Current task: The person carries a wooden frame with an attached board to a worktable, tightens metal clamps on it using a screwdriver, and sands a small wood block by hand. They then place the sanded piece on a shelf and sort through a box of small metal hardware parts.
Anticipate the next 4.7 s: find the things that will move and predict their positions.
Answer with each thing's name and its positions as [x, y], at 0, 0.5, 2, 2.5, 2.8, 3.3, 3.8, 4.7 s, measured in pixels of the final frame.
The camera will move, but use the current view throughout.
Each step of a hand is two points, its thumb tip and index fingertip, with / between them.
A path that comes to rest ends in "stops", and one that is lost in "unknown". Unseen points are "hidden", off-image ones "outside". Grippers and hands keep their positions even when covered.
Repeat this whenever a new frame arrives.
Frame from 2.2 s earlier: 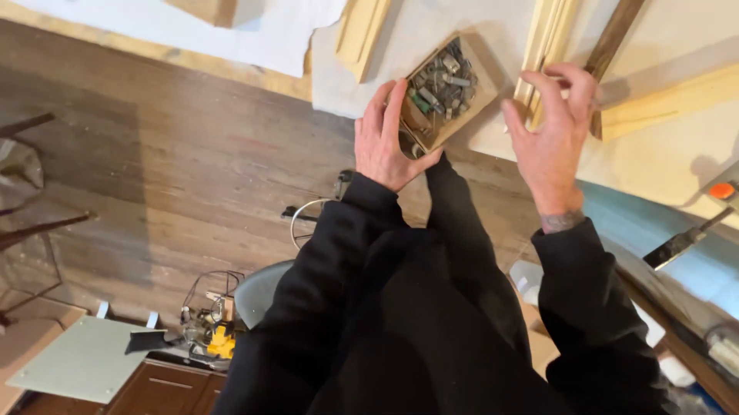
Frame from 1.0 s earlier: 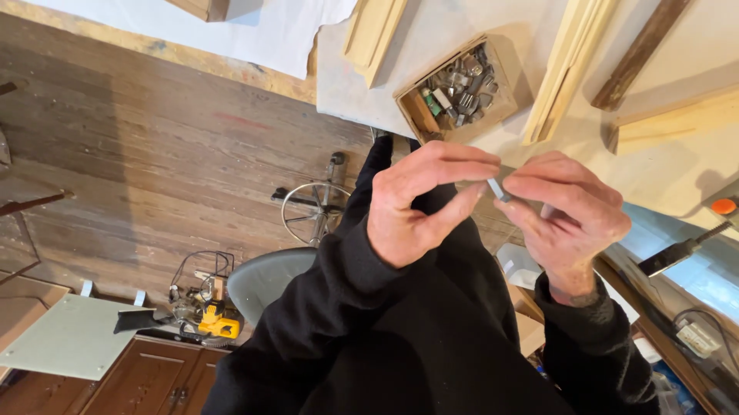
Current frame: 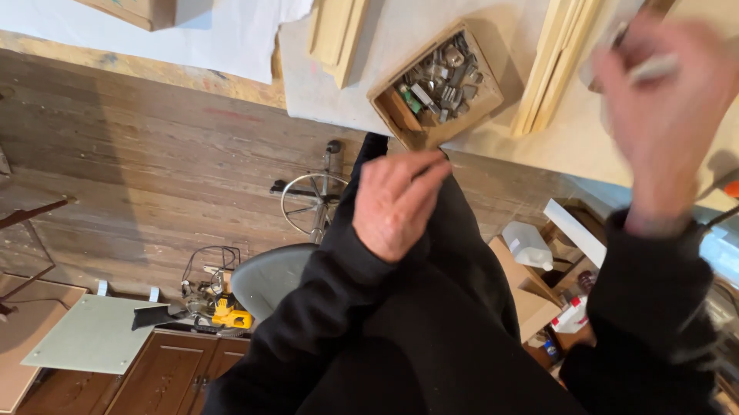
small flat brown wood piece: [402, 112] [402, 112] [364, 177] [377, 155] [373, 158] [375, 157] [375, 163] [372, 163]
green plastic hardware piece: [411, 100] [411, 100] [411, 100] [415, 79] [414, 84] [414, 84] [414, 84] [415, 93]
left hand: [439, 182]/[447, 160] [414, 166]/[421, 147] [375, 175]/[373, 140] [402, 155]/[387, 141] [401, 157]/[389, 142] [404, 160]/[391, 143] [404, 167]/[392, 149] [402, 164]/[392, 150]
right hand: [600, 51]/[620, 36] outside/[648, 15] [404, 208]/[398, 192] [418, 89]/[421, 75] [429, 97]/[427, 93] [429, 108]/[423, 96] [447, 109]/[429, 104] [433, 98]/[432, 77]

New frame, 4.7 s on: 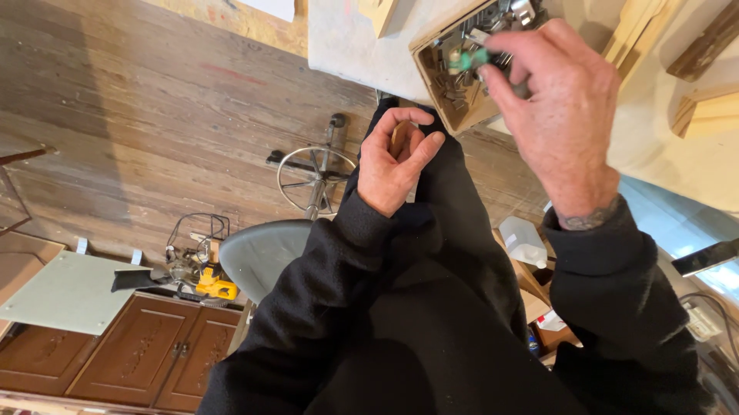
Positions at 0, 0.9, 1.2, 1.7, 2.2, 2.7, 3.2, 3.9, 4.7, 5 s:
small flat brown wood piece: [398, 138] [398, 141] [397, 141] [392, 141] [390, 139] [391, 140] [392, 141] [391, 143] [424, 125] [407, 131]
small metal fastener: hidden [473, 49] [470, 48] [591, 9] outside stops
small metal fastener: hidden hidden hidden hidden hidden hidden hidden [503, 34] [498, 102] [468, 110]
green plastic hardware piece: [470, 59] [455, 76] stops
left hand: [439, 142]/[431, 124] [438, 141]/[431, 125] [434, 142]/[428, 127] [428, 142]/[423, 126] [425, 137]/[419, 123] [428, 135]/[422, 124] [428, 139]/[421, 126] [426, 142]/[420, 129] [485, 124]/[483, 88] [467, 128]/[467, 101]
right hand: [488, 67]/[494, 40] [479, 56]/[480, 47] [472, 51]/[479, 44] outside outside [524, 70]/[538, 34] [512, 49]/[523, 23] [505, 43]/[517, 19] [490, 113]/[501, 89] [507, 115]/[517, 85]

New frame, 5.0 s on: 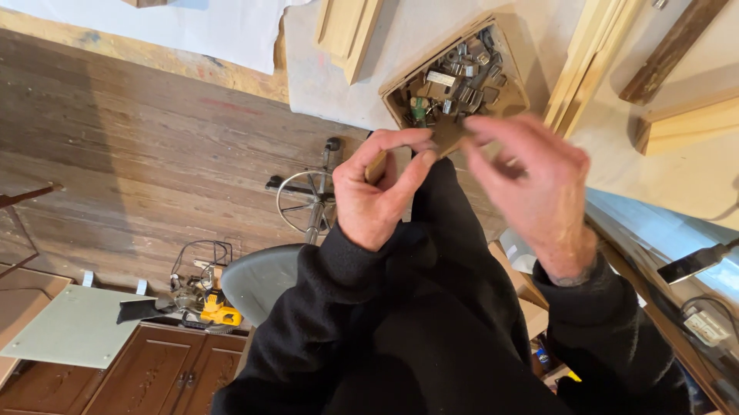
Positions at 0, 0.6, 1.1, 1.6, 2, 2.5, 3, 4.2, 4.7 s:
right hand: [470, 145]/[475, 120] [470, 104]/[475, 77] [465, 108]/[473, 74] [462, 110]/[471, 71] [462, 103]/[488, 55] [447, 122]/[458, 76] [461, 119]/[476, 67] [453, 145]/[480, 89] [509, 125]/[507, 104]

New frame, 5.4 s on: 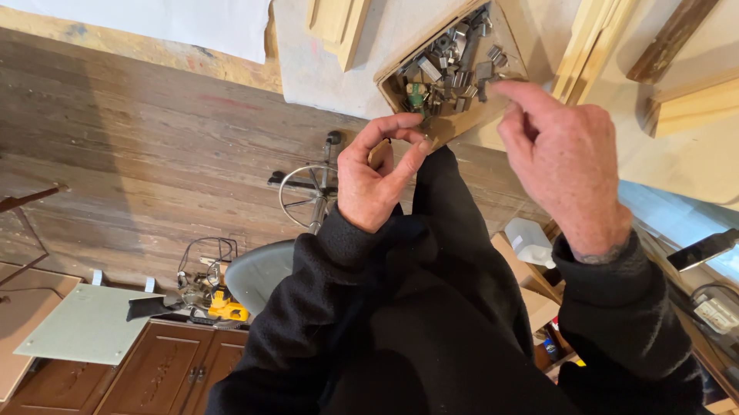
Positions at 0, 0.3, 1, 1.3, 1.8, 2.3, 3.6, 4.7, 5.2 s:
small cardboard box of hardware: [450, 74] [450, 74] [450, 74] [450, 74] [450, 74] [450, 74] [451, 73] [500, 224] [568, 366]
small flat brown wood piece: [378, 154] [378, 156] [374, 157] [376, 156] [376, 155] [367, 132] [440, 104] [500, 243] [580, 396]
green plastic hardware piece: [417, 96] [417, 96] [417, 96] [417, 96] [417, 96] [417, 96] hidden hidden [598, 400]
left hand: [424, 154]/[416, 121] [424, 155]/[417, 121] [421, 154]/[415, 127] [422, 154]/[416, 128] [423, 149]/[417, 124] [398, 110]/[403, 79] [452, 142]/[428, 93] [466, 269]/[522, 237] outside/[666, 375]
right hand: [511, 110]/[500, 89] [494, 96]/[488, 84] [486, 122]/[468, 103] [511, 110]/[492, 88] [516, 112]/[499, 83] [545, 131]/[535, 114] [508, 90]/[504, 67] [549, 274]/[549, 230] outside/[569, 400]

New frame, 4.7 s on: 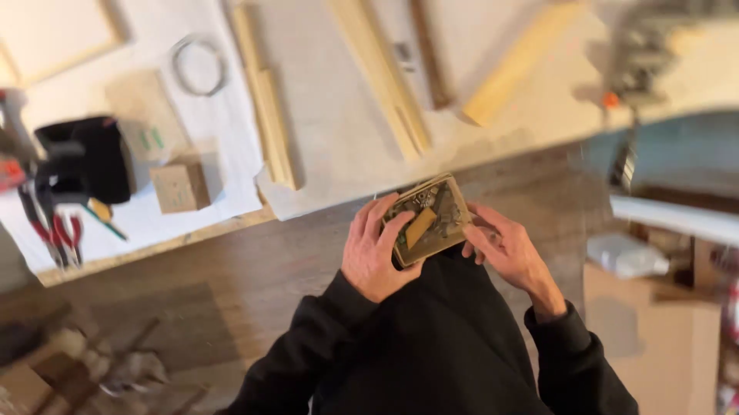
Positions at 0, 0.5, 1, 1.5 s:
small cardboard box of hardware: [430, 220] [641, 333] outside outside
small flat brown wood piece: [419, 227] [649, 345] outside outside
green plastic hardware piece: hidden [642, 327] outside outside
left hand: [420, 258]/[415, 213] [676, 330]/[665, 269] outside outside
right hand: [468, 231]/[461, 207] [658, 387]/[666, 364] outside outside

